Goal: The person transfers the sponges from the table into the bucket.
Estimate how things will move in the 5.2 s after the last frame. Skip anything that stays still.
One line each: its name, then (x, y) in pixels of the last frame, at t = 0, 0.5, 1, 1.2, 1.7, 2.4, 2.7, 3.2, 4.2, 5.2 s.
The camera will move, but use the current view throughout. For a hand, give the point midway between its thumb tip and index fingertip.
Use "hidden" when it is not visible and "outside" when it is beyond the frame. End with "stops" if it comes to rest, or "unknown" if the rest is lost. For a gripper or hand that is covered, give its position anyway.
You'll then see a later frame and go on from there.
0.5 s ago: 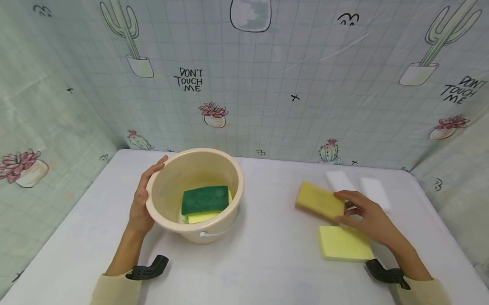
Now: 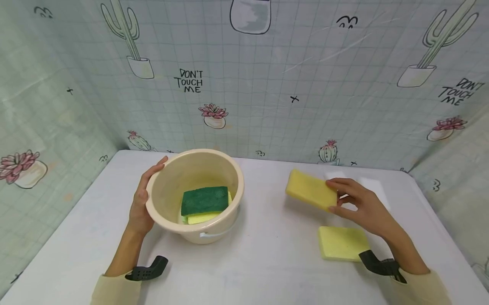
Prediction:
dark yellow sponge: (312, 191) (295, 179) (273, 173) (258, 171) (219, 175) (199, 178) (197, 179) (196, 179) (201, 190) (201, 190)
right hand: (328, 198) (314, 187) (292, 180) (277, 177) (238, 178) (212, 176) (208, 177) (207, 175) (222, 178) (285, 184)

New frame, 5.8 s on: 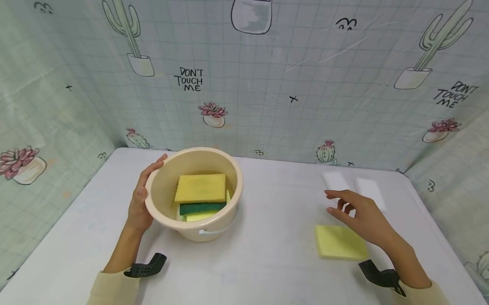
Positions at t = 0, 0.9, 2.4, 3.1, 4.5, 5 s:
light yellow sponge: (342, 242) (343, 242) (341, 241) (338, 232) (258, 180) (222, 175)
right hand: (327, 204) (354, 243) (358, 246) (360, 240) (279, 189) (243, 180)

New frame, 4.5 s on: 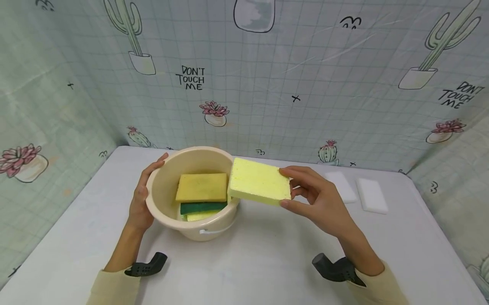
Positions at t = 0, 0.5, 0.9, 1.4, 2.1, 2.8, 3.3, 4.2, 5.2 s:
light yellow sponge: (260, 181) (223, 175) (202, 174) (194, 178) (194, 181) (200, 183) stops
right hand: (281, 190) (244, 180) (220, 176) (206, 176) (203, 178) (209, 174) (245, 169) (303, 179) (342, 181)

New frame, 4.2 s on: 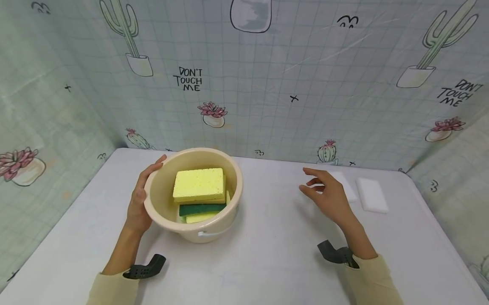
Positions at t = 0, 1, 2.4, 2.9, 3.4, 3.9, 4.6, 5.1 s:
white sponge: (344, 184) (344, 184) (330, 186) (329, 182) (324, 172) (306, 167) (284, 155) (238, 156)
right hand: (302, 179) (342, 181) (336, 192) (335, 186) (333, 178) (315, 172) (295, 161) (250, 163)

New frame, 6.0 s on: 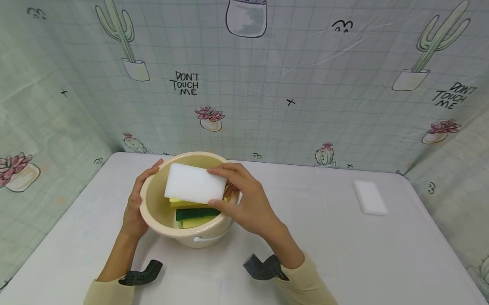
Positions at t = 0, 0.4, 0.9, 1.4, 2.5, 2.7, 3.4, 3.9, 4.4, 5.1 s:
white sponge: (196, 185) (195, 195) (190, 211) (189, 220) stops
right hand: (208, 189) (203, 195) (199, 207) (202, 203) (324, 178) (344, 178) (370, 186) (376, 192) (378, 198) (375, 203)

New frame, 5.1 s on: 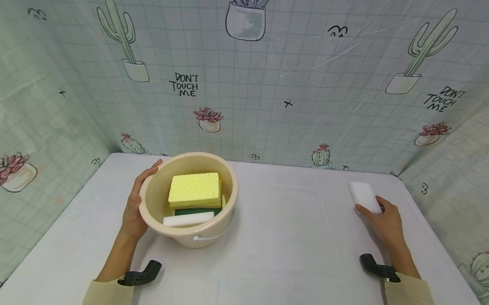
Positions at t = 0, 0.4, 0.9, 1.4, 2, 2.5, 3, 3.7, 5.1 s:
white sponge: (364, 197) (364, 198) (368, 193) (356, 186) (340, 183) (324, 174) (299, 160) (257, 153) (207, 170)
right hand: (369, 202) (368, 203) (372, 197) (361, 188) (347, 184) (329, 176) (305, 164) (268, 158) (222, 176)

